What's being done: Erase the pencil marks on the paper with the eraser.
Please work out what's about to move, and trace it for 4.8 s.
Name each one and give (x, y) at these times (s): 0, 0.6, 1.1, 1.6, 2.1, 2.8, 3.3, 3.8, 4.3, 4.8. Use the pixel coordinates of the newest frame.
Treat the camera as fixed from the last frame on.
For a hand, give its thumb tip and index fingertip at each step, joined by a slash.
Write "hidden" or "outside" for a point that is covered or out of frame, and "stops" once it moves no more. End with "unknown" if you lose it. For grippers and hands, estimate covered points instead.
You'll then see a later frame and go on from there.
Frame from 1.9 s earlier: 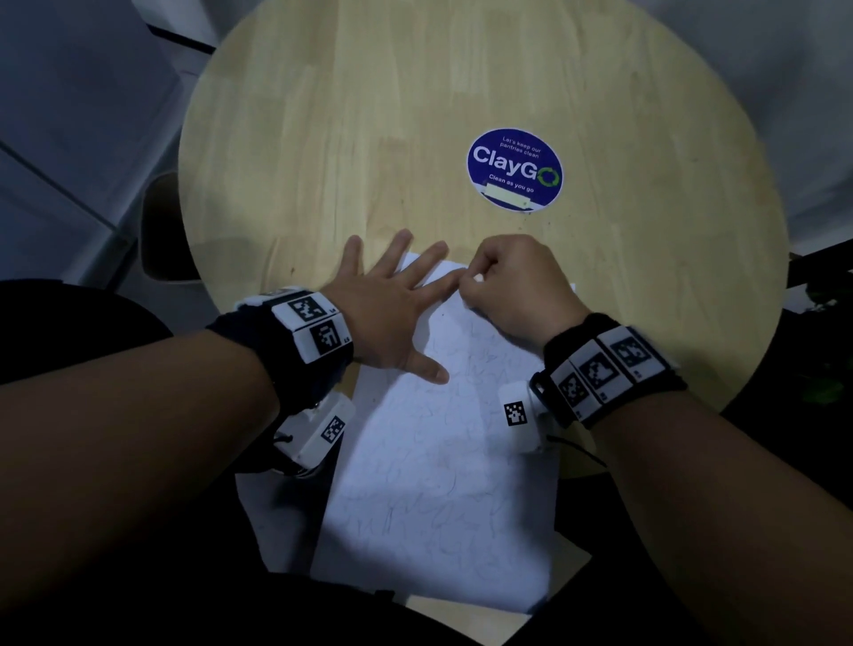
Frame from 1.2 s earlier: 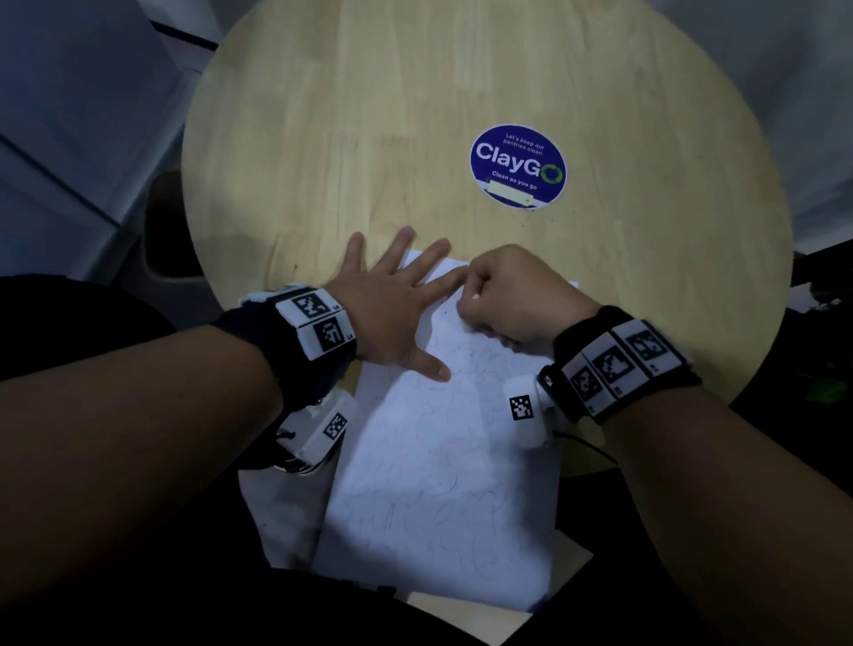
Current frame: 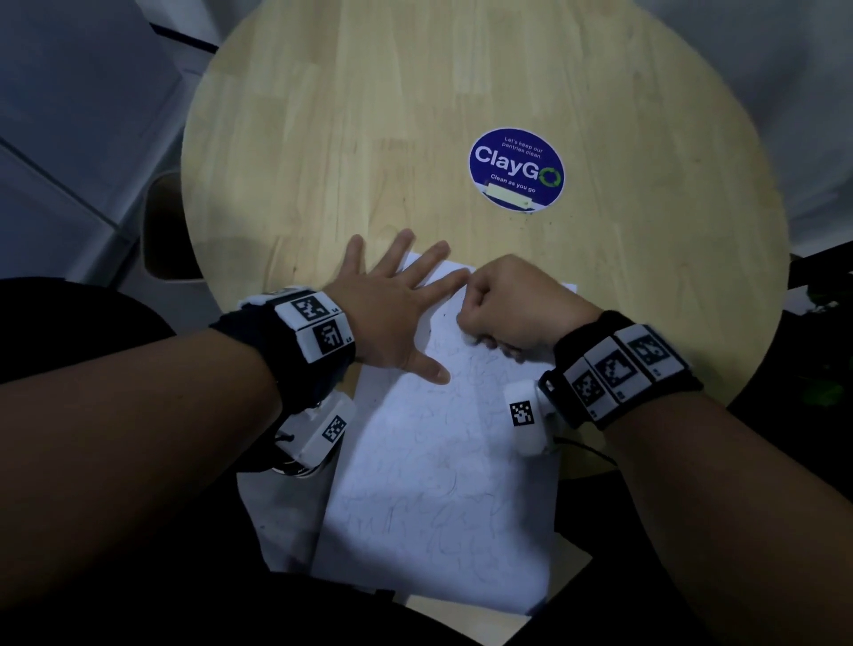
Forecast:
small white eraser: hidden hidden (487, 292) (471, 254) (412, 301) (546, 222) (558, 205) (508, 316) (483, 326) (487, 308)
white paper sheet with pencil marks: (452, 433) (451, 433) (436, 426) (444, 418) (443, 417) (445, 415) (451, 419) (449, 420) (454, 417) (456, 412)
left hand: (452, 376)/(463, 266) (452, 376)/(463, 266) (402, 352)/(411, 236) (402, 353)/(412, 237) (403, 353)/(411, 237) (402, 353)/(410, 234) (405, 353)/(413, 234) (483, 361)/(483, 271) (489, 377)/(480, 266) (486, 376)/(478, 267)
right hand: (472, 323)/(474, 329) (469, 319)/(471, 323) (484, 289)/(479, 301) (466, 257)/(464, 255) (418, 281)/(407, 286) (559, 217)/(547, 216) (571, 205)/(560, 209) (515, 304)/(512, 317) (484, 304)/(482, 315) (490, 283)/(490, 300)

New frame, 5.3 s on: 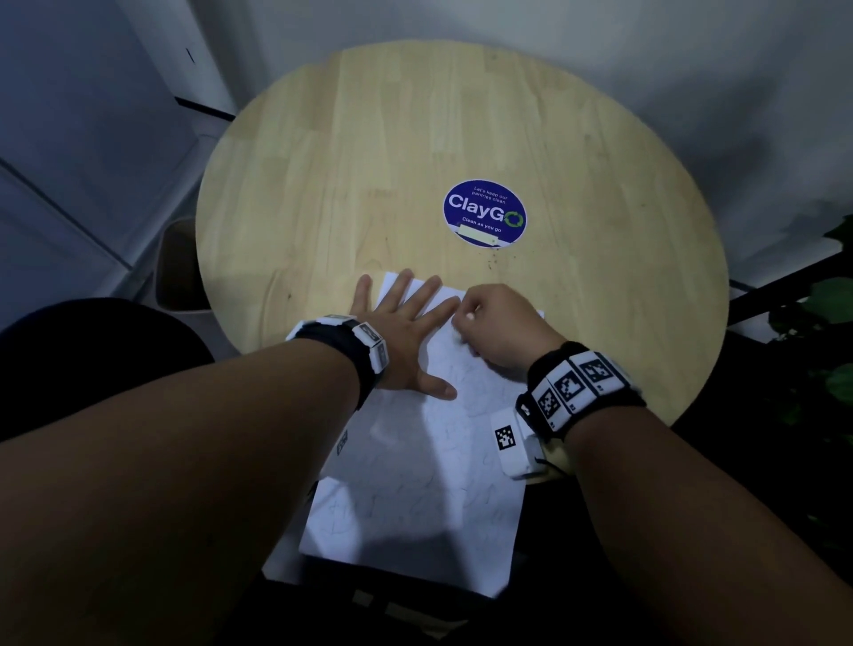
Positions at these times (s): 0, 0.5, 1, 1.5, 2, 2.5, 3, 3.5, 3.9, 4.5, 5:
small white eraser: (464, 336) (451, 354) (466, 324) (462, 328) (458, 354) (465, 332) (467, 330) (462, 360) (468, 330) (462, 332) (451, 354)
right hand: (463, 318)/(463, 331) (457, 339)/(452, 346) (463, 310)/(465, 321) (461, 320)/(460, 329) (467, 341)/(464, 349) (465, 325)/(466, 334) (468, 321)/(465, 330) (470, 350)/(467, 357) (472, 321)/(469, 330) (463, 324)/(463, 334) (460, 338)/(454, 344)

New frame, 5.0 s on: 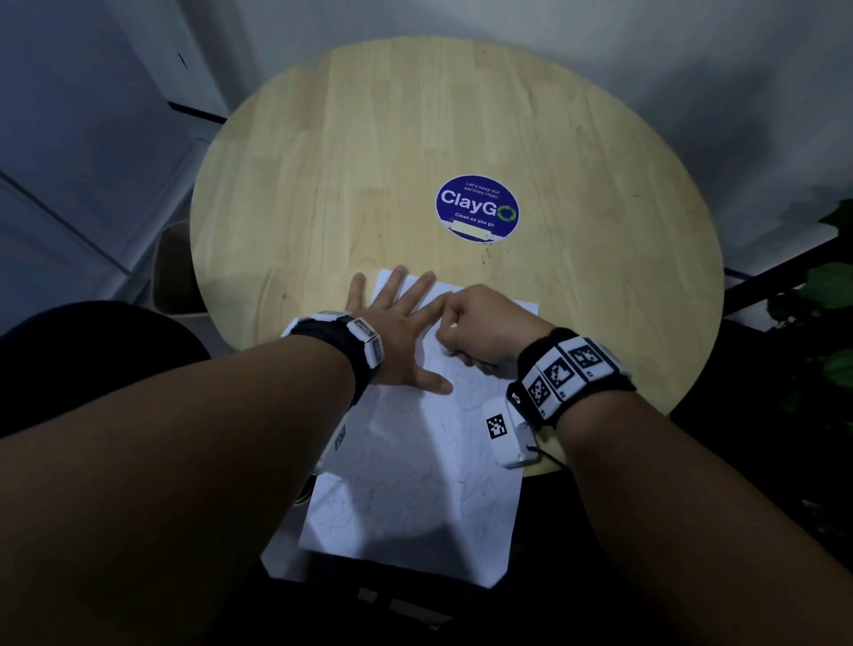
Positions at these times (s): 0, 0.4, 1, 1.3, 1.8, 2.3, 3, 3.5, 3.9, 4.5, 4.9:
small white eraser: (446, 349) (456, 341) (507, 281) (532, 251) (471, 327) (472, 324) (459, 339) (473, 324) (463, 355) (469, 349) (463, 351)
left hand: (453, 387)/(448, 292) (453, 385)/(448, 292) (449, 394)/(434, 275) (445, 396)/(437, 282) (466, 390)/(463, 299) (466, 398)/(458, 298) (468, 398)/(454, 296) (468, 398)/(457, 298) stops
right hand: (455, 333)/(449, 340) (459, 327)/(460, 339) (470, 289)/(456, 295) (542, 250)/(530, 251) (471, 306)/(473, 315) (470, 305)/(470, 317) (458, 326)/(457, 338) (468, 309)/(470, 321) (465, 340)/(462, 349) (475, 332)/(473, 338) (467, 336)/(458, 348)

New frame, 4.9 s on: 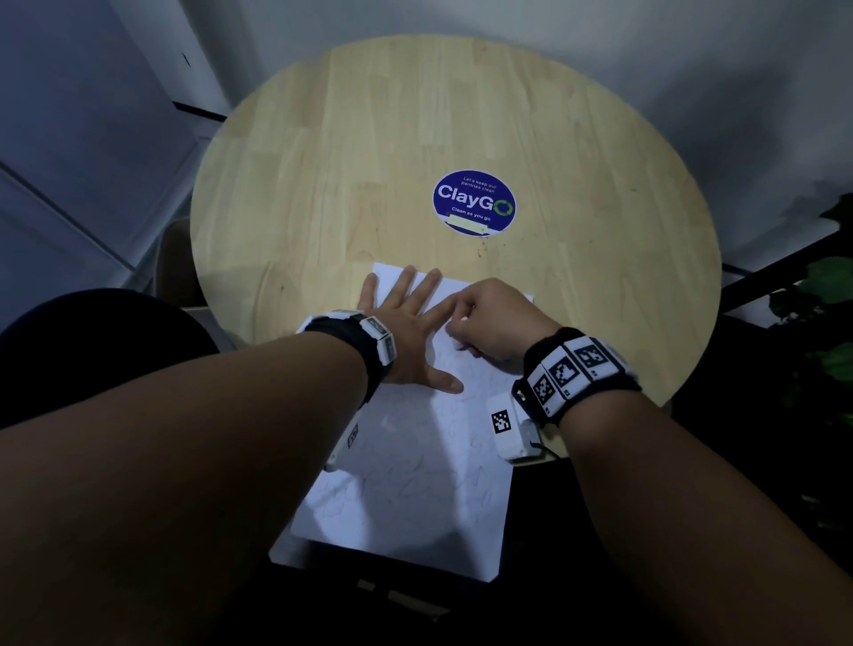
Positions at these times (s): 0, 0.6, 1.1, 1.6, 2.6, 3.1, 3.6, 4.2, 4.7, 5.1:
small white eraser: (457, 342) (447, 347) (474, 311) (464, 344) (470, 331) (468, 350) (482, 324) (475, 325) (470, 324) (472, 318)
left hand: (464, 386)/(458, 291) (464, 385)/(454, 291) (475, 368)/(460, 287) (474, 383)/(463, 288) stops
right hand: (462, 328)/(452, 339) (449, 334)/(447, 344) (480, 297)/(480, 305) (470, 334)/(467, 342) (474, 314)/(471, 325) (477, 342)/(476, 348) (482, 311)/(480, 318) (477, 312)/(474, 321) (472, 308)/(468, 319) (470, 306)/(468, 316)

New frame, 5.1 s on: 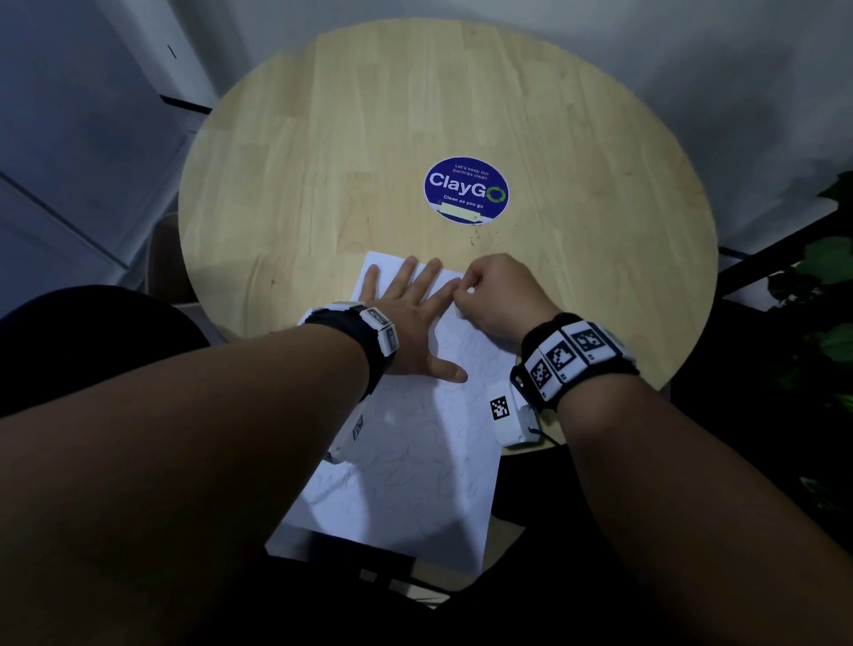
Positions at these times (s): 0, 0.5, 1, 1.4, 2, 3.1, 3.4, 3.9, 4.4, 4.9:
small white eraser: (465, 308) (470, 316) (465, 340) (471, 323) (480, 315) (467, 343) (473, 333) (489, 307) (471, 338) (478, 333)
left hand: (468, 374)/(455, 278) (467, 374)/(454, 279) (467, 374)/(454, 279) (468, 374)/(455, 279) (468, 374)/(455, 279) (466, 373)/(454, 278) (467, 373)/(455, 279) (474, 371)/(453, 277) (484, 379)/(473, 284) (484, 379)/(472, 284)
right hand: (463, 295)/(462, 306) (473, 298)/(469, 309) (473, 328)/(469, 337) (475, 307)/(472, 314) (481, 300)/(477, 307) (473, 332)/(469, 340) (477, 313)/(474, 322) (497, 290)/(497, 302) (477, 326)/(472, 334) (482, 318)/(478, 327)

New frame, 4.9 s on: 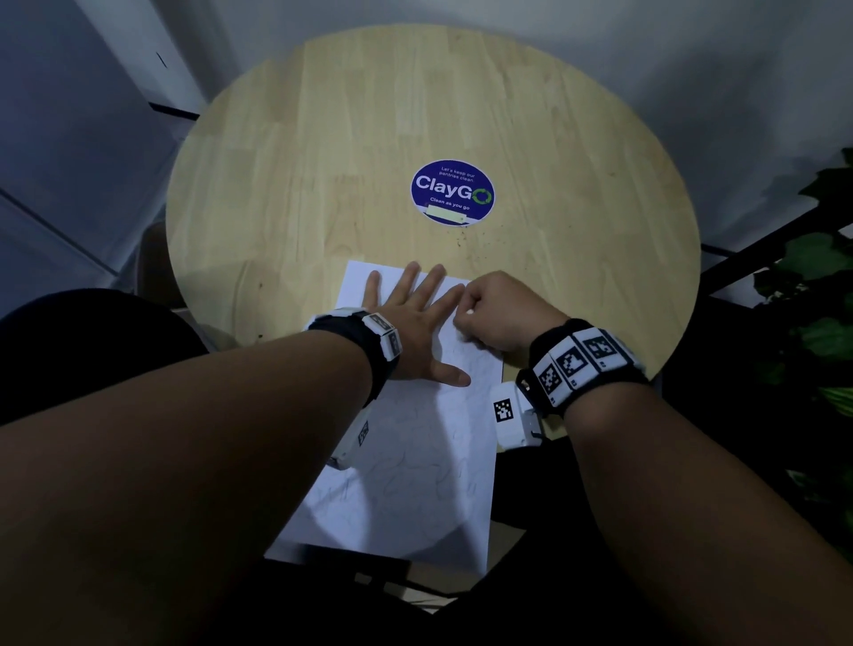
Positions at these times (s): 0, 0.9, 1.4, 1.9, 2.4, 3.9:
small white eraser: (465, 333) (457, 346) (474, 306) (460, 345) (474, 307) (475, 318)
right hand: (468, 318)/(465, 327) (466, 332)/(462, 339) (471, 295)/(469, 306) (471, 335)/(467, 340) (472, 296)/(471, 307) (478, 307)/(475, 314)

